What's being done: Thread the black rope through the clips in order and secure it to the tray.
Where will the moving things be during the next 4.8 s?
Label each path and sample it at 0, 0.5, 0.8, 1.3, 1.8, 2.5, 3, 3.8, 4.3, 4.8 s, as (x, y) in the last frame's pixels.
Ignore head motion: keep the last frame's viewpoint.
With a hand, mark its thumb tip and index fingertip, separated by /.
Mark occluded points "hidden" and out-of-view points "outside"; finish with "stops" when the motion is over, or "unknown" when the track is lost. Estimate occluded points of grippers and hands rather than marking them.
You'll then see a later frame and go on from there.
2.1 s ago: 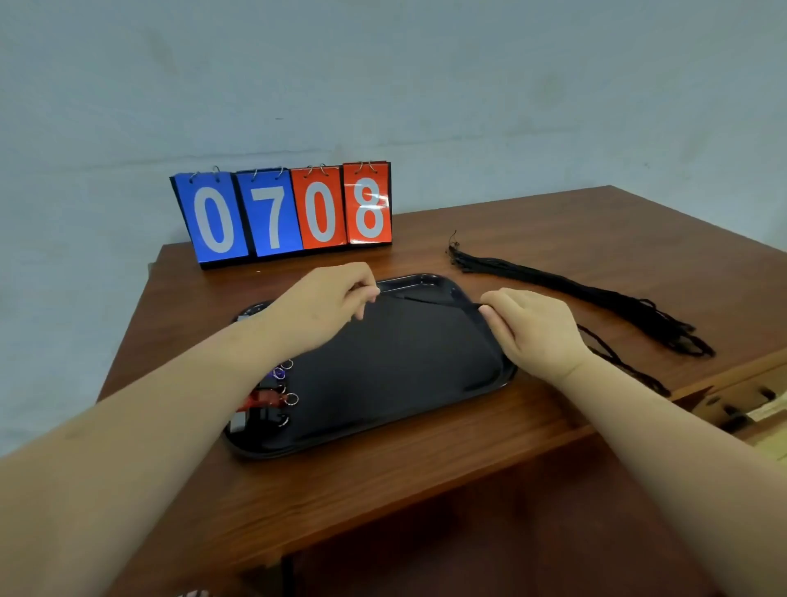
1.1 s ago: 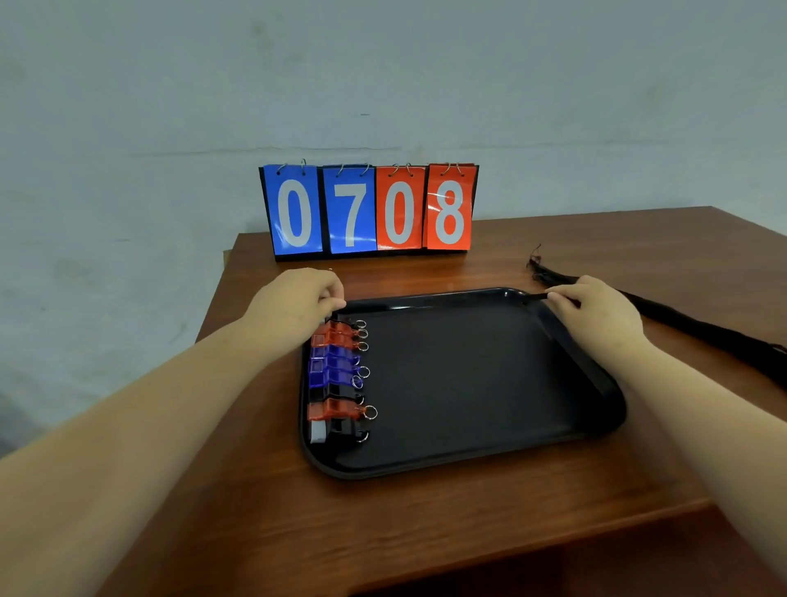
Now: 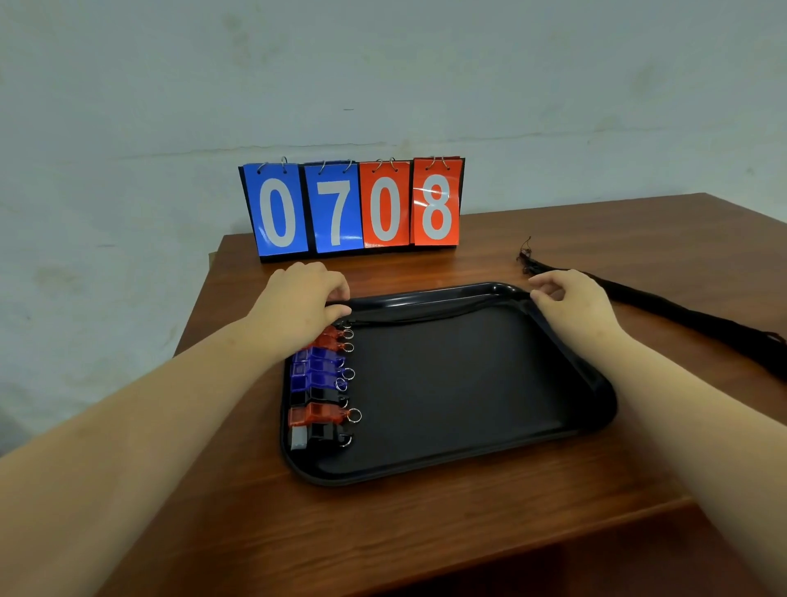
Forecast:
black lanyard rope: (465, 309) (449, 300) stops
black lanyard rope: hidden hidden hidden hidden (687, 333) (682, 330) (654, 311) (608, 337) (500, 368) (508, 392)
left hand: (352, 305)/(347, 293) (471, 324)/(464, 313) (570, 361)/(558, 342) (633, 420)/(616, 372) (599, 403)/(591, 360) (586, 395)/(580, 356) (592, 378)/(586, 346) (601, 306)/(623, 263) (509, 220)/(507, 217) (408, 238)/(435, 231)
right hand: (536, 290)/(529, 282) (630, 298)/(629, 287) (610, 306)/(619, 282) (616, 312)/(623, 295) (609, 304)/(615, 305) (616, 294)/(617, 289) (636, 301)/(629, 307) (678, 193)/(668, 212) (586, 232)/(577, 214) (437, 243)/(411, 258)

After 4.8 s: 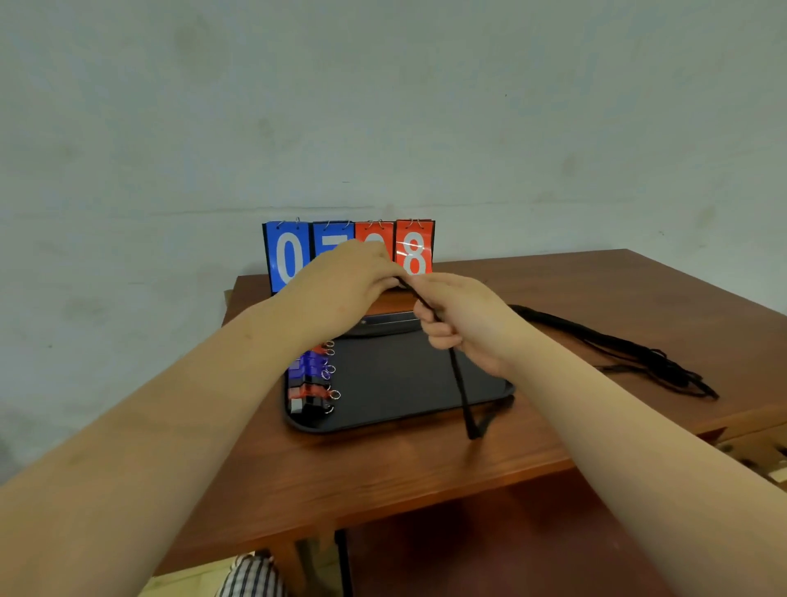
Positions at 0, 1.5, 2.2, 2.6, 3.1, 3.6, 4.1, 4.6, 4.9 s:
black lanyard rope: (456, 367) (435, 334) (434, 333) (432, 330) (427, 328) stops
left hand: (395, 273)/(411, 270) (328, 331)/(332, 332) (330, 332)/(331, 332) (354, 330)/(355, 325) (392, 346)/(409, 332) (383, 346)/(403, 330) (462, 355)/(477, 336) (516, 395)/(524, 384) (513, 392)/(522, 383)
right hand: (412, 277)/(396, 286) (498, 326)/(489, 321) (498, 323)/(487, 319) (495, 322)/(485, 318) (494, 319)/(485, 316) (496, 318)/(486, 314) (519, 328)/(513, 321) (543, 346)/(548, 349) (543, 347)/(554, 352)

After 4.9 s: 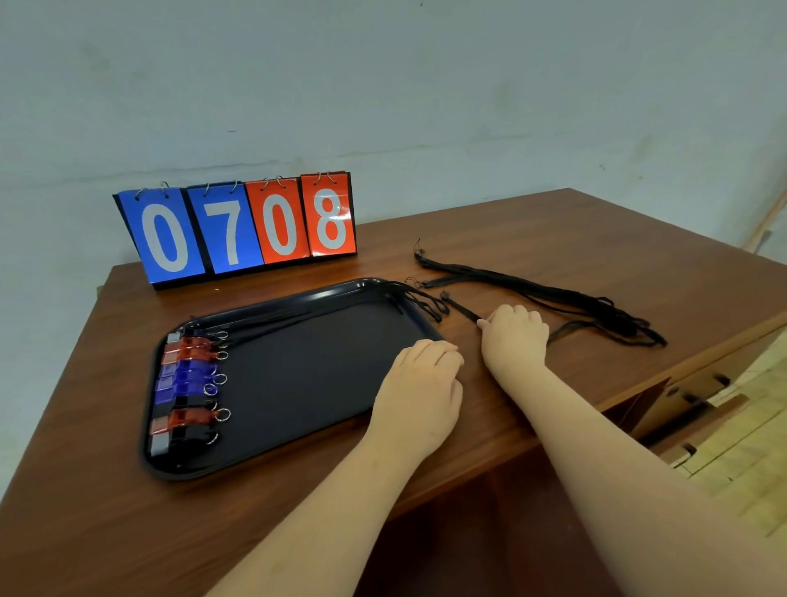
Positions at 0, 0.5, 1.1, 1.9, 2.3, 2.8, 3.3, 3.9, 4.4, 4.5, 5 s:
black lanyard rope: (529, 338) (535, 345) (513, 340) (381, 322) (357, 327) (358, 327) (358, 318) stops
left hand: (449, 375)/(460, 362) (438, 361)/(445, 317) (413, 344)/(417, 333) (227, 330)/(224, 332) (221, 331)/(216, 334) (215, 337)/(228, 340) (223, 336)/(229, 342) (225, 338)/(230, 344) (338, 343)/(335, 328) (415, 359)/(405, 342) (434, 384)/(429, 370)
right hand: (484, 312)/(498, 315) (456, 314)/(461, 314) (437, 331)/(435, 323) (454, 312)/(445, 304) (444, 301)/(446, 292) (449, 309)/(437, 305) (442, 311)/(433, 288) (437, 318)/(414, 298) (466, 290)/(458, 278) (468, 293)/(462, 279) (519, 310)/(529, 301)

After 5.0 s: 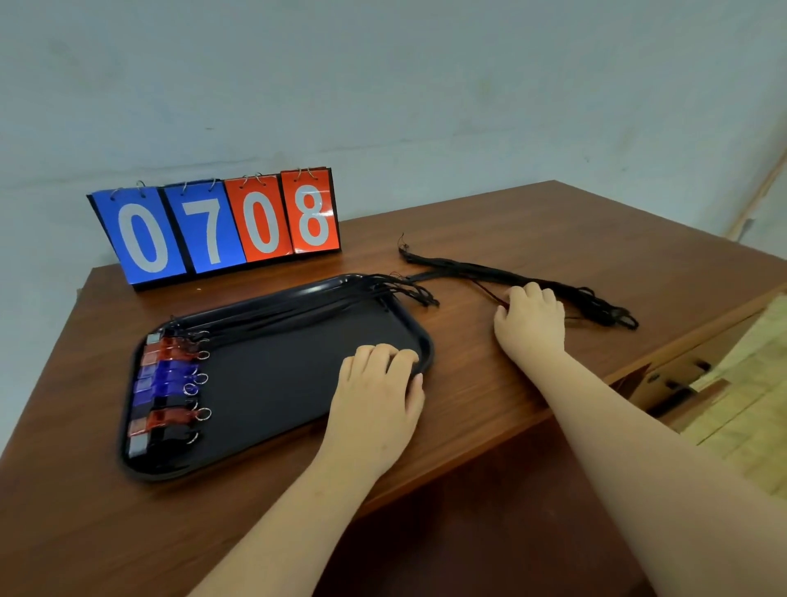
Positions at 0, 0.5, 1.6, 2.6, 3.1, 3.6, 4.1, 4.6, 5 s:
black lanyard rope: (529, 310) (520, 328) (515, 308) (357, 386) (379, 397) (392, 387) (375, 309) (333, 306) (337, 312)
left hand: (415, 377)/(410, 363) (408, 376)/(410, 369) (424, 347)/(415, 275) (343, 244)/(346, 212) (333, 262)/(341, 226) (314, 327)/(330, 302) (198, 292)/(199, 293) (152, 328)/(153, 328) (196, 335)/(196, 334)
right hand: (501, 301)/(512, 292) (464, 315)/(485, 275) (486, 192)/(486, 197) (370, 238)/(352, 282) (330, 274)/(325, 279) (319, 325)/(300, 300) (369, 303)/(352, 312) (403, 291)/(396, 292) (424, 298)/(409, 298)

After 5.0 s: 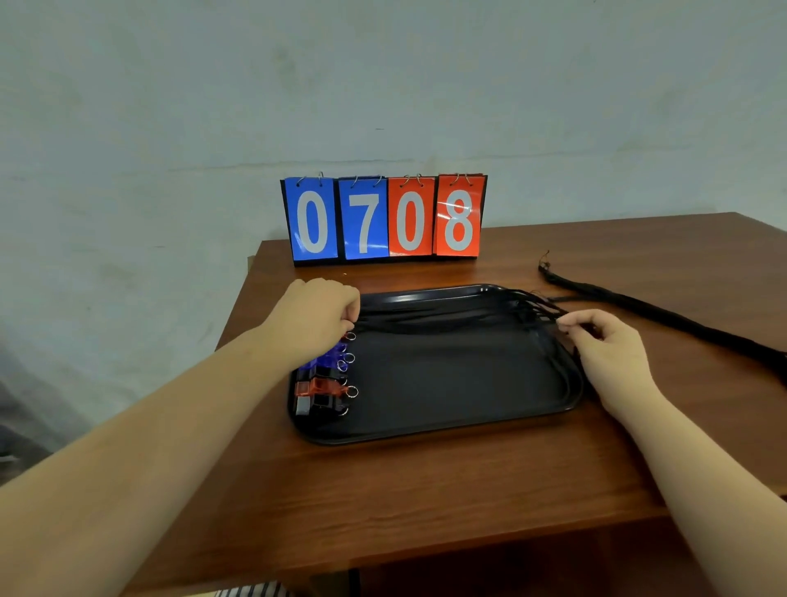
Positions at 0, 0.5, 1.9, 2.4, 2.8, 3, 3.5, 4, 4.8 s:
left hand: (352, 318)/(353, 317) (348, 313)/(348, 313) (350, 338)/(352, 337) (351, 335)/(353, 337) (356, 329)/(356, 331) (373, 323)/(374, 325) (535, 374)/(538, 355) (594, 390)/(586, 369) (584, 382)/(578, 389)
right hand: (576, 326)/(560, 323) (577, 327)/(564, 313) (576, 326)/(565, 313) (570, 325)/(559, 311) (570, 324)/(554, 318) (576, 320)/(559, 318) (614, 317)/(598, 307) (660, 335)/(671, 306) (680, 318)/(675, 322)

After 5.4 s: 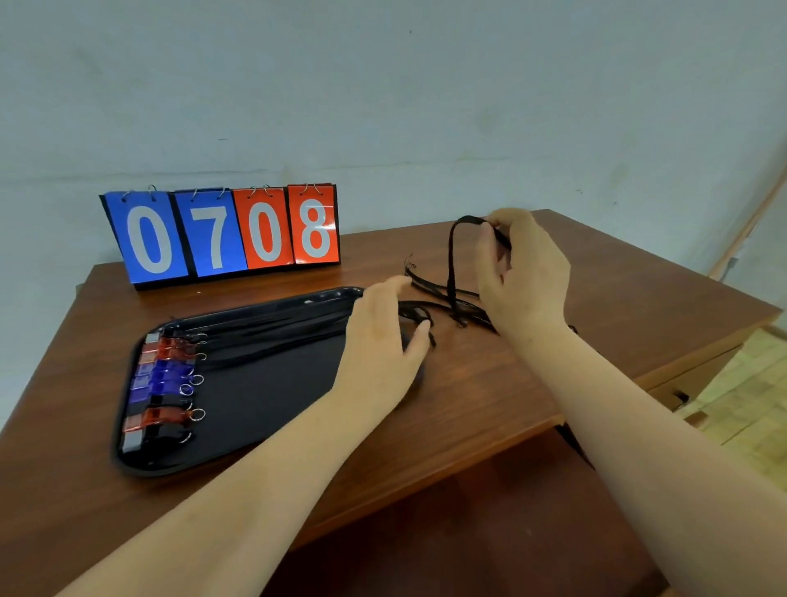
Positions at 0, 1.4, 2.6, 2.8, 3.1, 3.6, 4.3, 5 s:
black lanyard rope: (502, 240) (375, 345) (354, 329) (353, 335) (354, 343) (349, 335) (347, 336) (337, 346)
left hand: (427, 323)/(411, 278) (246, 353)/(268, 345) (197, 330)/(197, 332) (194, 349)/(192, 346) (197, 358)/(211, 356) (191, 359)/(204, 372) (267, 375)/(274, 372) (308, 412)/(315, 402)
right hand: (489, 228)/(486, 225) (388, 339)/(390, 351) (405, 324)/(398, 324) (414, 325)/(406, 321) (427, 328)/(415, 327) (425, 326)/(408, 319) (429, 321)/(413, 316) (404, 413)/(403, 410)

